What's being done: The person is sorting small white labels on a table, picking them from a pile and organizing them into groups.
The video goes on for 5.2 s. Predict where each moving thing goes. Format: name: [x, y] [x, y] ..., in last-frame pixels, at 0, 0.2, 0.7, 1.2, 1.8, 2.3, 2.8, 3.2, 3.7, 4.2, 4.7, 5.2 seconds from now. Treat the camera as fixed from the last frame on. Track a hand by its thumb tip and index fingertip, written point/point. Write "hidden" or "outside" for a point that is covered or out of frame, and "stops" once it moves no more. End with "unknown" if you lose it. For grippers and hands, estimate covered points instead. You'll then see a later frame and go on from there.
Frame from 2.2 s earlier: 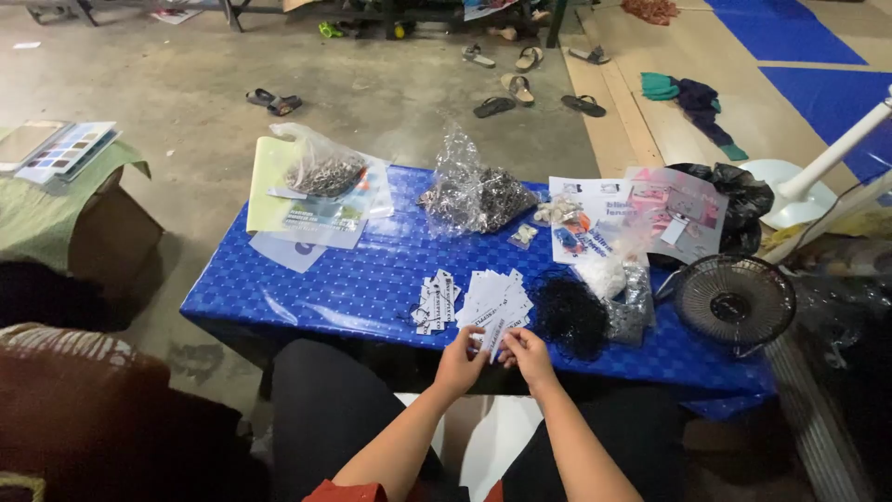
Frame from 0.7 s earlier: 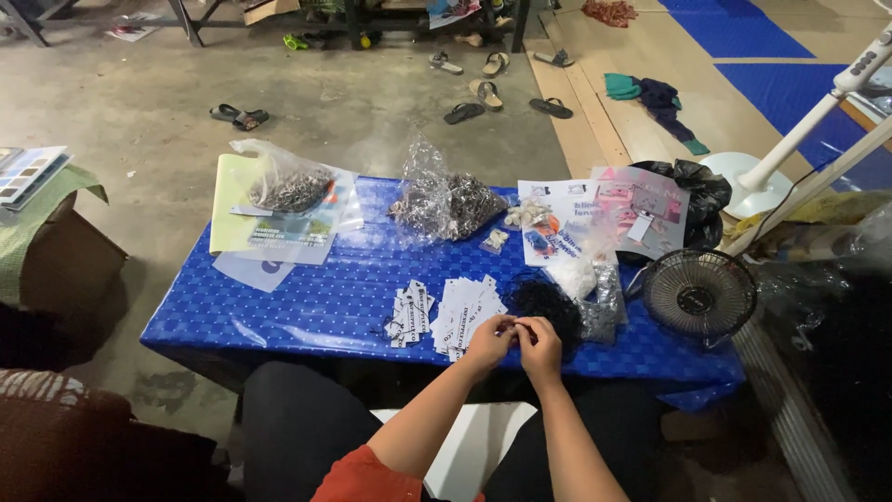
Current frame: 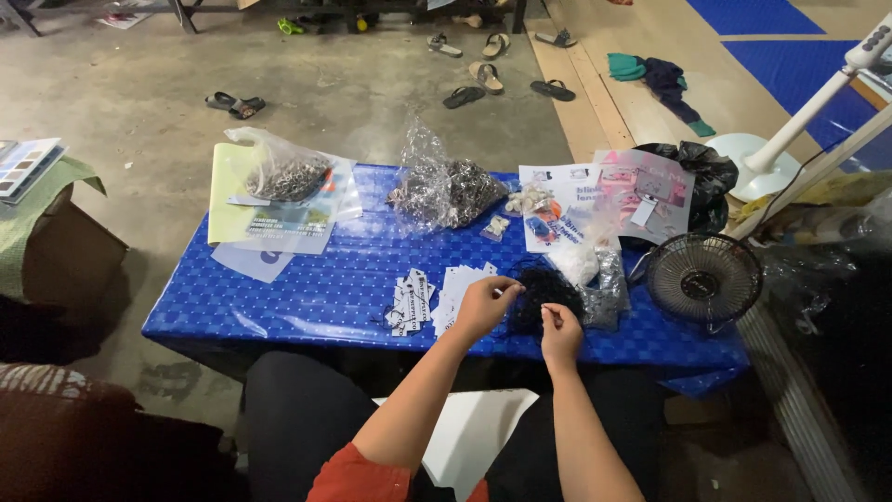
white printed label tag: hidden hidden hidden hidden [461, 312] [461, 312] [461, 312] [461, 307] [461, 301] [461, 295] [460, 303] [446, 327]
thin black string: [532, 297] [534, 296] [520, 279] [514, 311] [477, 324] [470, 324] [472, 334] [487, 326] [494, 323] [493, 328] [490, 329] [487, 333]
left hand: [518, 286]/[521, 285] [525, 284]/[527, 282] [507, 274]/[512, 275] [515, 307]/[518, 305] [444, 327]/[443, 325] [433, 330]/[434, 329] [466, 336]/[461, 337] [482, 322]/[478, 325] [488, 321]/[483, 327] [460, 302]/[459, 286] [465, 303]/[465, 294] [435, 321]/[435, 317]
right hand: [544, 310]/[543, 306] [543, 309]/[542, 304] [554, 311]/[554, 303] [510, 323]/[506, 303] [513, 323]/[509, 319] [521, 323]/[520, 316] [485, 340]/[478, 323] [490, 331]/[491, 318] [495, 331]/[492, 324] [495, 330]/[497, 327] [493, 332]/[493, 328] [490, 333]/[491, 331]

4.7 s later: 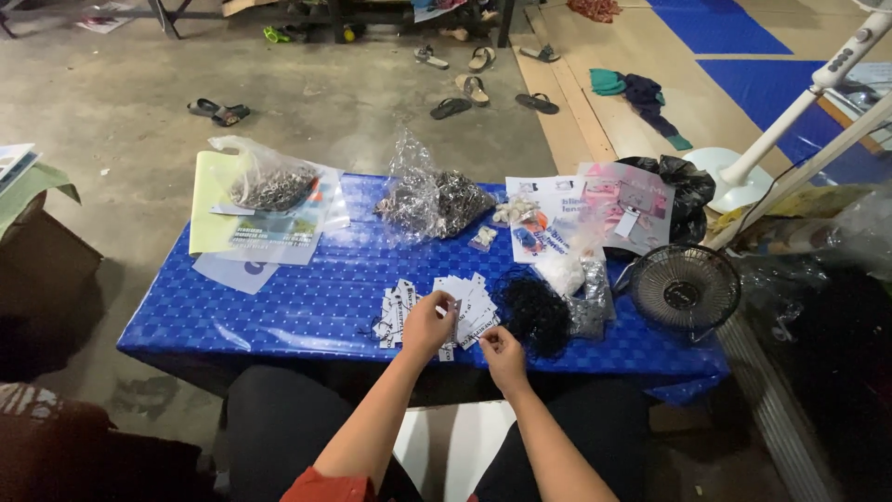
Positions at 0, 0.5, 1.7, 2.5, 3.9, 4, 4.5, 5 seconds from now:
white printed label tag: [449, 312] [435, 337] [448, 352] [454, 357] [471, 372] [474, 369] [495, 354] [494, 354]
thin black string: [478, 339] [476, 342] [456, 349] [454, 348] [455, 346] [456, 344] [457, 330] [458, 330]
left hand: [454, 313]/[453, 304] [424, 331]/[423, 327] [438, 345]/[436, 343] [453, 364]/[457, 344] [445, 348]/[446, 361] [439, 342]/[439, 357] [417, 331]/[425, 341] [405, 333]/[406, 343]
right hand: [482, 341]/[482, 338] [479, 342]/[479, 340] [460, 350]/[459, 349] [459, 353]/[457, 357] [470, 343]/[470, 351] [475, 340]/[477, 347] [502, 328]/[501, 331] [498, 326]/[498, 333]

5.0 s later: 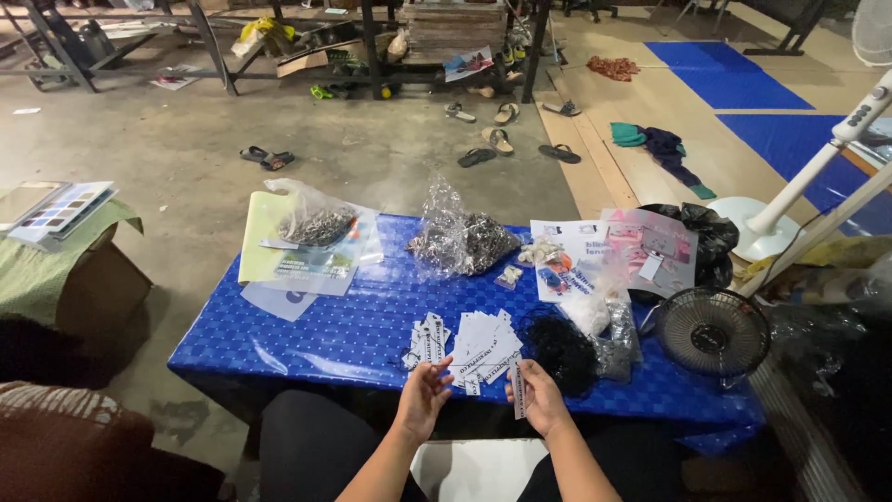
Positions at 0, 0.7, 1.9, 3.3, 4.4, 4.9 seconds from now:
white printed label tag: [517, 390] [517, 375] [487, 397] [527, 371] [521, 367] [477, 404]
thin black string: [482, 364] [486, 365] [473, 374] [498, 391] [500, 396] [477, 391]
left hand: [432, 364]/[433, 373] [473, 368]/[474, 365] [475, 375]/[476, 380] [477, 397]/[480, 395] [482, 402]/[485, 397] [486, 402]/[482, 383]
right hand: [521, 362]/[521, 370] [513, 362]/[511, 357] [531, 359]/[524, 352] [526, 364]/[525, 362] [526, 370]/[524, 363] [486, 404]/[479, 401]

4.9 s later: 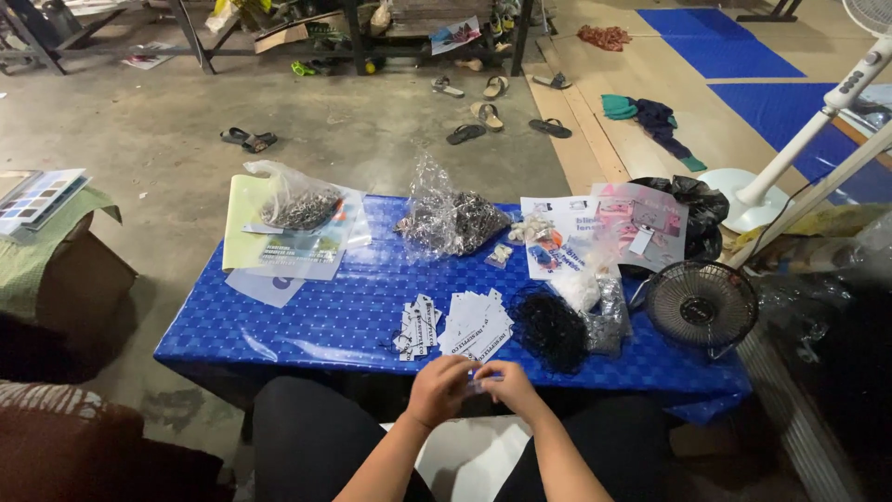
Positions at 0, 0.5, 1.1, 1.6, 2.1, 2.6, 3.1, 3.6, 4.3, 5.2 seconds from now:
white printed label tag: [474, 385] [463, 395] [501, 345] [501, 342] [479, 381] [467, 395] [467, 360] [471, 352] [474, 353] [451, 337]
thin black string: [474, 372] [469, 373] [480, 368] [481, 368] [480, 371] [471, 369] [474, 370] [475, 370] [472, 376] [445, 360]
left hand: [484, 383]/[479, 365] [457, 361]/[461, 358] [467, 376]/[466, 374] [469, 373]/[468, 369] [485, 384]/[485, 371] [458, 368]/[464, 365] [463, 376]/[468, 368] [465, 367]/[471, 365] [469, 372]/[469, 370] [443, 355]/[442, 359]
right hand: [483, 384]/[476, 381] [476, 393]/[476, 385] [503, 352]/[511, 352] [504, 352]/[511, 350] [487, 379]/[480, 377] [477, 378]/[483, 371] [484, 369]/[492, 365] [482, 368]/[491, 367] [481, 371]/[487, 368] [472, 377]/[475, 380]

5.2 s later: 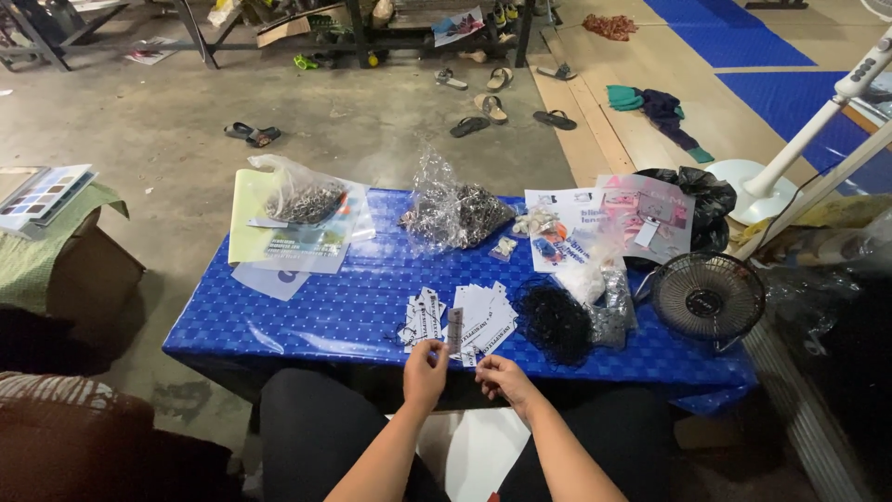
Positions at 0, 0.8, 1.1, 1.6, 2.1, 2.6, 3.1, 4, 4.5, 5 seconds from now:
white printed label tag: [454, 330] [407, 316] stops
white printed label tag: hidden [473, 329] [473, 329] [471, 330] [474, 322] [469, 346] [461, 345] [464, 336] [486, 318] [476, 324]
thin black string: [449, 353] [419, 336] hidden hidden hidden hidden hidden hidden hidden hidden
thin black string: hidden hidden hidden hidden hidden hidden hidden [535, 334] [528, 334] [515, 341]
left hand: [446, 348]/[446, 351] [423, 343]/[418, 330] [464, 369]/[471, 345] [464, 372]/[463, 345] [462, 364]/[462, 334] [451, 359]/[449, 348] [444, 362]/[446, 352] [457, 364]/[455, 356] [493, 347]/[498, 322] [516, 349]/[519, 341]
right hand: [475, 370]/[478, 372] [477, 369]/[476, 371] [480, 368]/[478, 366] [485, 365]/[485, 344] [483, 367]/[486, 344] [532, 350]/[542, 321] [534, 350]/[546, 325] [538, 339]/[537, 331] [528, 340]/[528, 330] [516, 348]/[516, 335]

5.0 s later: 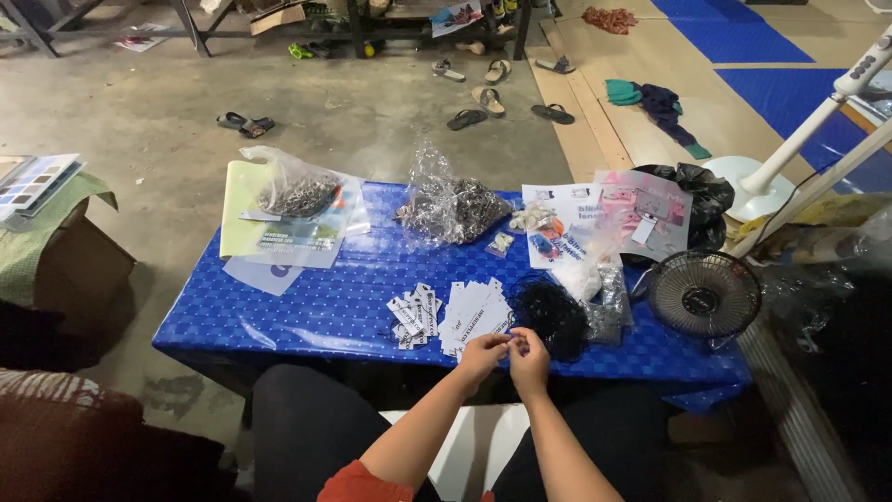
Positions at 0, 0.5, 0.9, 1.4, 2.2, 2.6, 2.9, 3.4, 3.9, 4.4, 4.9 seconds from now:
thin black string: [510, 337] [501, 329] [496, 326] [486, 329] [477, 329] [469, 352] [468, 341] [470, 331] [476, 335] [470, 353] [470, 352]
left hand: [511, 346]/[513, 337] [488, 323]/[488, 316] [469, 317]/[458, 305] [447, 326]/[433, 315] [445, 332]/[442, 323] [471, 354]/[472, 349] [447, 338]/[446, 336] [428, 333]/[425, 331] [446, 345]/[445, 343] [469, 355]/[466, 353] [471, 357]/[470, 355]
right hand: [510, 344]/[511, 332] [515, 344]/[515, 335] [520, 339]/[521, 333] [527, 338]/[527, 333] [521, 337]/[523, 317] [470, 364]/[466, 357] [489, 347]/[488, 344] [514, 336]/[514, 337] [506, 352]/[502, 330] [475, 358]/[471, 353] [472, 365]/[467, 343]

